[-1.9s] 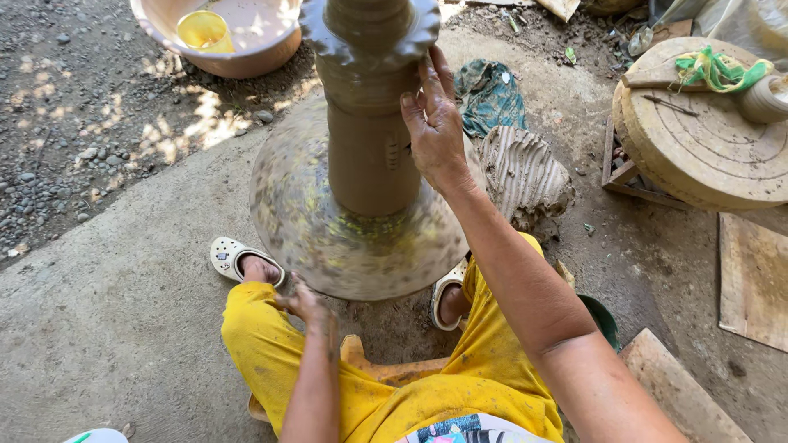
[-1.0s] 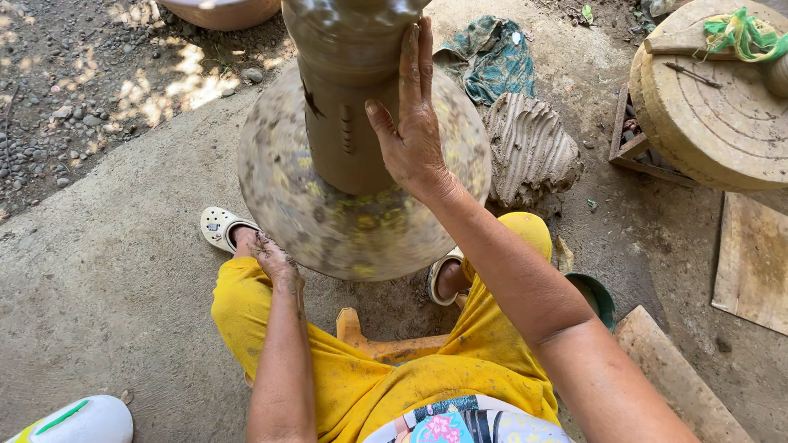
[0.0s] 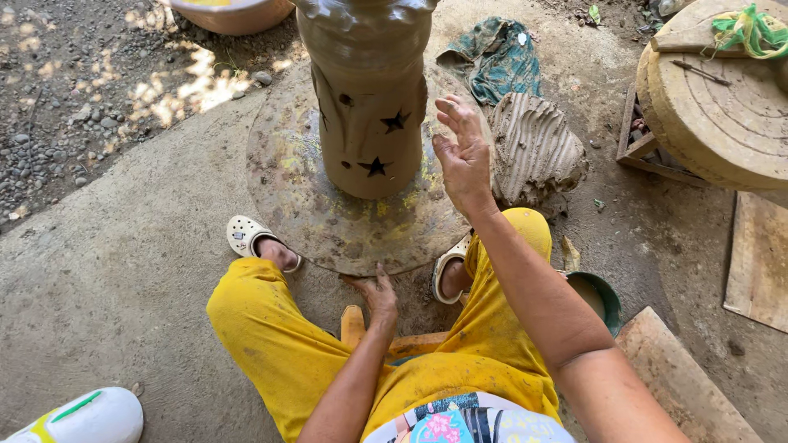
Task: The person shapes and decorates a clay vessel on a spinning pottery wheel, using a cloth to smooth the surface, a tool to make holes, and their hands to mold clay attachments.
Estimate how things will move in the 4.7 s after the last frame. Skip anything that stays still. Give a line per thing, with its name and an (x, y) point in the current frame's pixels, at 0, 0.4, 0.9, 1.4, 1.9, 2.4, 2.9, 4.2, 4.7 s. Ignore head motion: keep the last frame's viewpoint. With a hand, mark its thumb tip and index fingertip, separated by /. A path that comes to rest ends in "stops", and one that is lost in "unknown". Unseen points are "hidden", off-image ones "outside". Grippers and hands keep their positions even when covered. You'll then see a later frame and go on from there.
tall clay vessel with star cutouts: (368, 91) (371, 90) (366, 81) (376, 118) stops
orange plastic tool tub: hidden hidden hidden hidden hidden hidden (299, 307) (284, 362) (418, 395)
round yellow sponge: hidden hidden hidden hidden hidden hidden (314, 298) (313, 361) (450, 405)
pink cloth: hidden hidden hidden (583, 295) (583, 295) (541, 264) hidden (561, 291) (561, 291)
left hand: (376, 264)/(340, 275) (367, 265)/(350, 267) (327, 256)/(293, 259) (340, 259)/(304, 263) (394, 300)/(383, 268) (235, 281)/(203, 263) (283, 387)/(295, 395) (210, 420)/(202, 384) (352, 366)/(357, 335)
right hand: (433, 139)/(441, 105) (419, 157)/(427, 114) (419, 149)/(425, 107) (361, 125)/(387, 65) (551, 216)/(558, 207) (550, 273)/(556, 269) (560, 289)/(572, 286) (635, 231)/(636, 221) (446, 386)/(431, 380)

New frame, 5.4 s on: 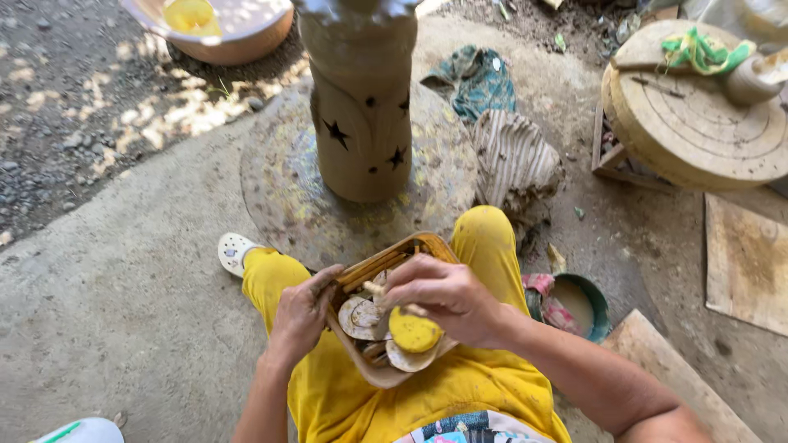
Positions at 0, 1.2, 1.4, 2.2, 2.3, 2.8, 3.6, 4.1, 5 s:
orange plastic tool tub: (394, 309) (391, 205) (386, 198) stops
pointed wooden modeling tool: (394, 299) (504, 112) (477, 123) (409, 125) (409, 121) (400, 117) (402, 122) stops
round yellow sponge: (415, 327) (387, 237) stops
left hand: (333, 285)/(339, 266) (339, 239)/(315, 206) (309, 225)/(276, 194) (313, 224)/(296, 200) stops
right hand: (403, 312)/(389, 303) (486, 128)/(490, 96) (466, 125)/(453, 105) (400, 128)/(405, 109) (398, 122)/(402, 104) (389, 117)/(393, 96) stops

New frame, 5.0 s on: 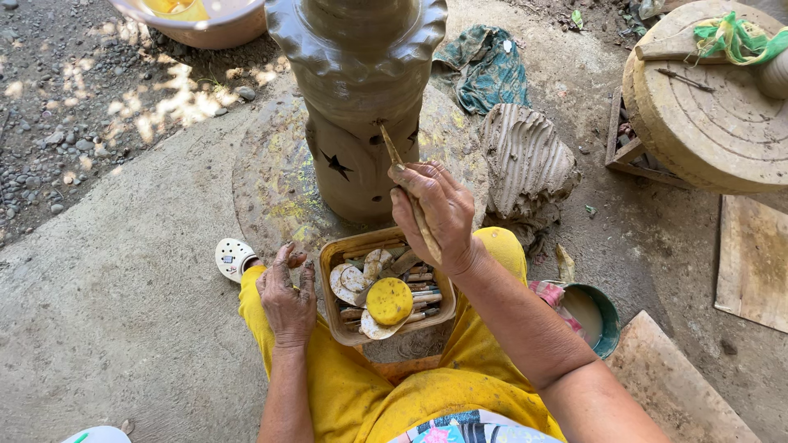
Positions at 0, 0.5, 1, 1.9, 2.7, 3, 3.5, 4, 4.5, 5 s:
pointed wooden modeling tool: (411, 197) (410, 201) (421, 274) (390, 268) hidden hidden hidden hidden hidden hidden
round yellow sponge: (389, 302) (389, 302) (389, 302) (389, 302) (353, 253) (334, 252) (354, 279) (380, 304) (383, 322) (389, 329)
left hand: (309, 269)/(291, 245) (306, 268)/(289, 243) (340, 286)/(297, 259) (367, 298)/(350, 268) (353, 278)/(343, 252) (336, 272)/(322, 248) (354, 299)/(338, 258) (378, 333)/(373, 267) (373, 348)/(382, 290) (386, 360)/(383, 302)
right hand: (393, 187)/(396, 174) (398, 196)/(399, 184) (409, 286)/(399, 266) (396, 284)/(393, 260) (429, 288)/(424, 285) (414, 294)/(399, 271) (409, 261)/(389, 241) (430, 252)/(416, 243) (412, 270)/(387, 261) (384, 265)/(369, 267)

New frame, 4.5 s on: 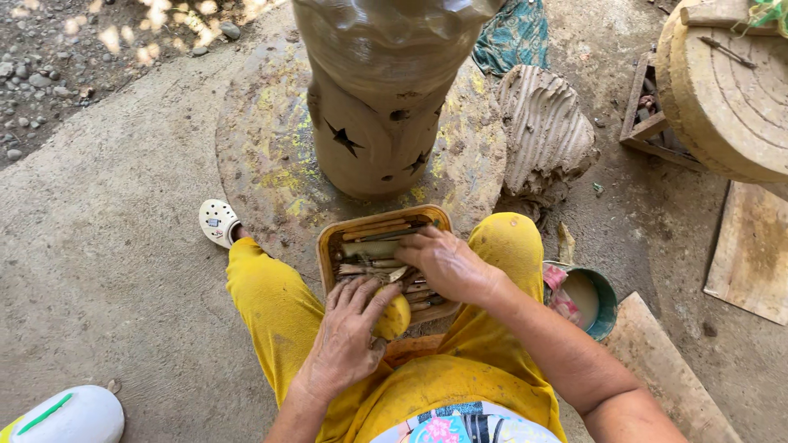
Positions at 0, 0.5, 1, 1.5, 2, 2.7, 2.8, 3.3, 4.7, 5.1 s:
blue ball-tipped stylus: hidden hidden hidden hidden hidden hidden hidden (377, 227) (506, 127) (509, 119)
round yellow sponge: (389, 314) (394, 321) (378, 319) (373, 320) (373, 323) (373, 323) (373, 322) (381, 300) stops
left hand: (379, 342)/(393, 283) (390, 354)/(394, 295) (379, 347)/(366, 292) (375, 348)/(360, 294) (374, 354)/(365, 301) (377, 355)/(364, 301) (377, 355)/(364, 303) (403, 321)/(378, 274) (336, 213)/(294, 182) (337, 217)/(322, 199)
right hand: (424, 261)/(398, 248) (393, 251)/(376, 251) (360, 253)/(365, 247) (345, 250)/(345, 245) (341, 254)/(347, 255) (351, 266)/(351, 268) (351, 266)/(349, 267) (377, 230)/(365, 220) (515, 164)/(527, 137) (512, 158)/(529, 120)

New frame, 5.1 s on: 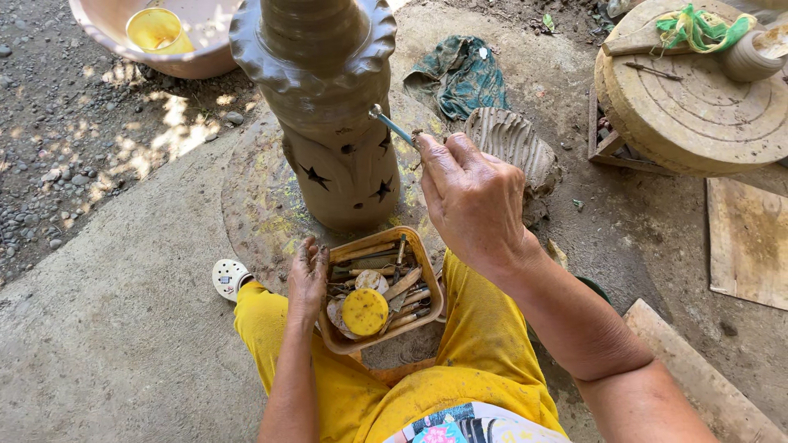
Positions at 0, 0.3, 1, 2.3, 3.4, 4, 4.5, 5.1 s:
blue ball-tipped stylus: (409, 139) (408, 138) (410, 134) (403, 134) (407, 136) (389, 186) (314, 223) (287, 199)
left hand: (325, 250)/(312, 237) (323, 249)/(315, 238) (276, 186)/(272, 174) (251, 126)/(281, 102) (260, 129)/(271, 96) (342, 161)/(247, 114) (336, 204)/(322, 197) (275, 204)/(259, 184)
right hand: (421, 167)/(423, 137) (418, 164)/(419, 135) (422, 157)/(422, 130) (413, 157)/(413, 129) (415, 145)/(428, 147) (410, 204)/(410, 185) (343, 280)/(365, 227) (394, 249)/(407, 203)

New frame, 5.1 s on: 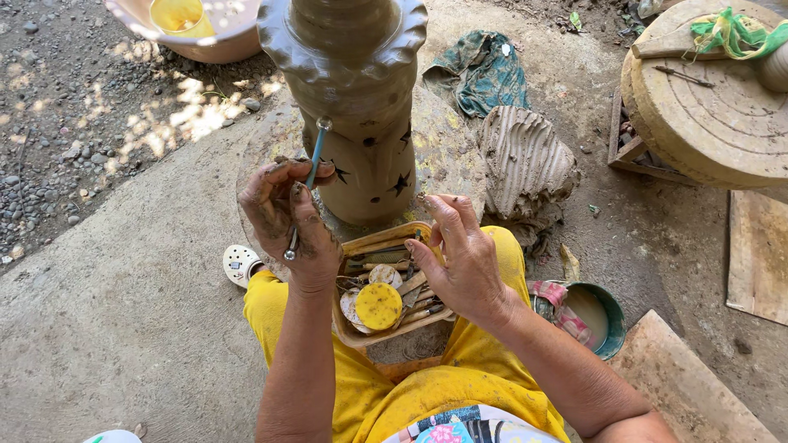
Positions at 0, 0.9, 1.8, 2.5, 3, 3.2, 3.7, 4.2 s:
blue ball-tipped stylus: (308, 187) (300, 176) (296, 177) (291, 175) (298, 178) (297, 178) (304, 184) (268, 262)
left hand: (296, 191)/(282, 171) (289, 176)/(274, 152) (288, 167)/(274, 145) (292, 161)/(271, 146) (306, 163)/(294, 141) (308, 166)/(295, 137) (316, 178)/(314, 154) (299, 254)/(283, 234)
right hand: (410, 244)/(427, 198) (419, 240)/(430, 198) (469, 25)/(417, 19) (459, 38)/(407, 25) (457, 39)/(406, 32) (456, 40)/(404, 34) (458, 38)/(407, 33) (463, 40)/(430, 20)

